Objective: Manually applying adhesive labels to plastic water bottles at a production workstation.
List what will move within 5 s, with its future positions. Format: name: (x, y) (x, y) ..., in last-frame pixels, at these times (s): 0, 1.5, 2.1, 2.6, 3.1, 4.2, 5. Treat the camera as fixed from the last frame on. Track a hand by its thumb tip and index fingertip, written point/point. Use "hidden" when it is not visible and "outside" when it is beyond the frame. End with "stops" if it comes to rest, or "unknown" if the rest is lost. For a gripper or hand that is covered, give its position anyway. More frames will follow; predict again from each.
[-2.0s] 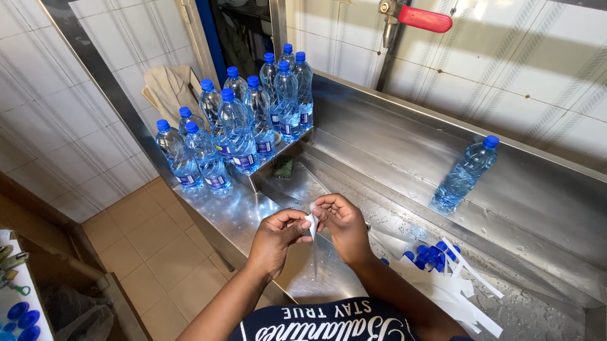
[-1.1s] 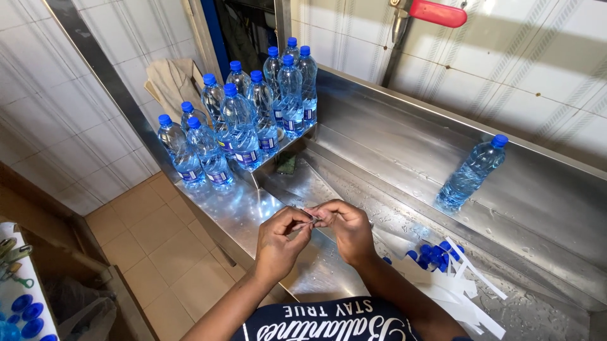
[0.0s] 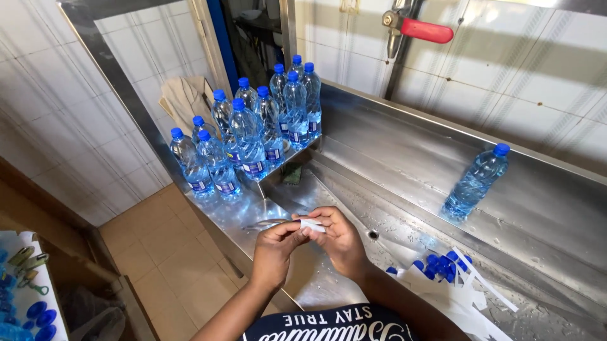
clear water bottle with blue cap: (474, 185) (474, 185) (463, 194) (432, 208) (375, 178) (323, 181) (325, 187)
blue adhesive bottle label: (285, 224) (443, 247) (509, 333) (485, 287) (399, 247) (328, 235) (326, 237)
left hand: (308, 231)/(311, 226) (427, 208)/(431, 211) (471, 216)/(451, 188) (430, 214)/(431, 208) (368, 174)/(383, 178) (308, 182)/(316, 177) (310, 180)/(329, 183)
right hand: (311, 233)/(309, 219) (446, 271)/(445, 271) outside (546, 308)/(547, 306) (457, 252)/(460, 256) (378, 226)/(378, 223) (377, 226)/(376, 224)

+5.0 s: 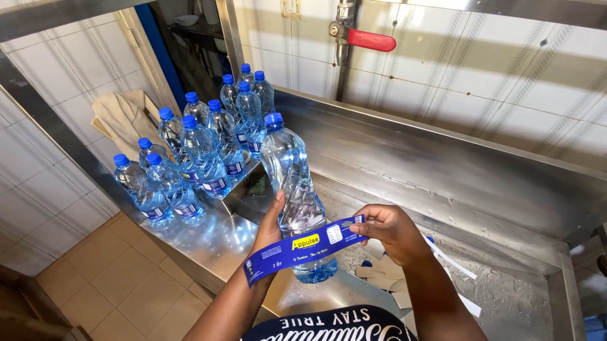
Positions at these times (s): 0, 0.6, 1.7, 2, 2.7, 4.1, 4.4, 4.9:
clear water bottle with blue cap: (296, 197) (251, 186) (251, 211) (251, 213) (252, 220) (252, 234) (246, 230) (207, 241)
blue adhesive bottle label: (305, 248) (311, 243) (280, 259) (281, 259) (274, 267) (276, 280) (265, 261) (230, 270)
left hand: (281, 193)/(300, 192) (252, 199)/(254, 192) (228, 217)/(244, 214) (236, 208)/(258, 205) (239, 217)/(263, 208) (244, 236)/(256, 225) (229, 229)/(232, 228) (208, 214)/(180, 228)
right hand: (353, 228)/(352, 226) (361, 228)/(362, 226) (325, 228)/(322, 225) (327, 229)/(324, 226) (318, 232)/(316, 231) (276, 219)/(244, 236) (257, 208)/(234, 223) (211, 206)/(218, 225)

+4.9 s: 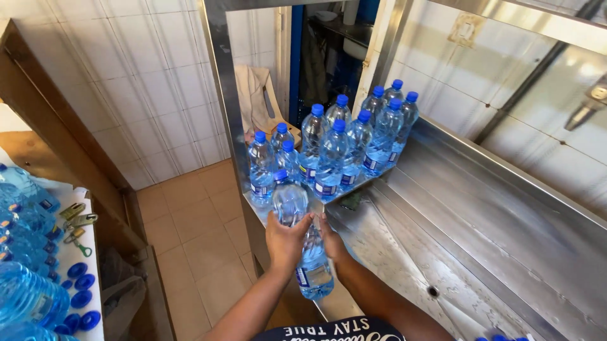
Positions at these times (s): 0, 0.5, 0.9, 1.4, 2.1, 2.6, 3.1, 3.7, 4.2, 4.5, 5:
clear water bottle with blue cap: (303, 237) (259, 193) (265, 185) (264, 171) hidden hidden hidden hidden hidden hidden (272, 196)
bunch of clear printed cap seals: hidden hidden hidden hidden hidden hidden outside outside (76, 257) (166, 179) (260, 169)
left hand: (315, 213)/(283, 213) (280, 196)/(247, 189) (280, 193)/(255, 180) (280, 186)/(253, 171) (114, 227)/(109, 239) outside unknown
right hand: (318, 205)/(310, 223) (264, 228)/(282, 200) (269, 219)/(275, 211) (274, 218)/(279, 222) (171, 242)/(169, 245) (106, 306)/(97, 312) (120, 287)/(112, 292) (101, 294)/(89, 301) (99, 271)/(80, 259) (172, 190)/(182, 190) (272, 169)/(274, 173)

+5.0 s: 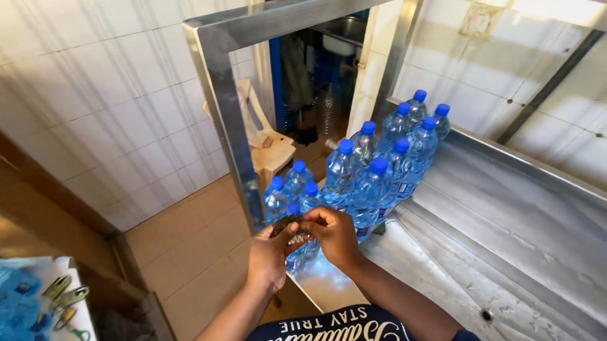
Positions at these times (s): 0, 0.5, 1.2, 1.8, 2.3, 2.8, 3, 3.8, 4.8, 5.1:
bunch of clear printed cap seals: (287, 227) (267, 204) (247, 193) (259, 194) (266, 195) (261, 197) (255, 197) (253, 203) (260, 203) (265, 207)
clear cap seal: hidden hidden hidden hidden (294, 193) (277, 197) (301, 174) hidden hidden hidden
left hand: (294, 225)/(296, 224) (278, 204)/(283, 199) (257, 196)/(260, 192) (270, 194)/(273, 192) (278, 195)/(284, 194) (271, 197)/(277, 197) (269, 198)/(274, 196) (264, 200)/(267, 197) (269, 202)/(276, 198) (266, 198)/(276, 196)
right hand: (299, 223)/(302, 227) (289, 200)/(289, 201) (287, 184)/(287, 180) (266, 203)/(276, 185) (294, 193)/(295, 192) (282, 202)/(279, 198) (304, 178)/(297, 174) (281, 179)/(289, 157) (304, 208)/(304, 201) (293, 206)/(294, 194)

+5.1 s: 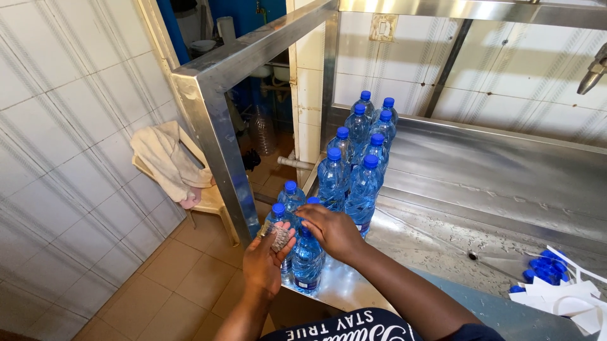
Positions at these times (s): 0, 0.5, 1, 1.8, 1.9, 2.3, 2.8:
bunch of clear printed cap seals: (277, 237) (290, 235) (291, 235) (274, 220) (275, 219) stops
clear cap seal: hidden (309, 231) (307, 242) (311, 197) (311, 195) (309, 206) (308, 202)
left hand: (275, 228)/(280, 223) (303, 231)/(306, 228) (302, 233)/(303, 226) (277, 217)/(282, 210) (278, 217)/(282, 210) (282, 214)/(283, 210) (285, 213)/(285, 210)
right hand: (303, 226)/(298, 215) (308, 229)/(309, 227) (317, 231)/(309, 236) (311, 198)/(311, 196) (314, 197)/(315, 201) (305, 203)/(304, 204) (306, 210)/(303, 199)

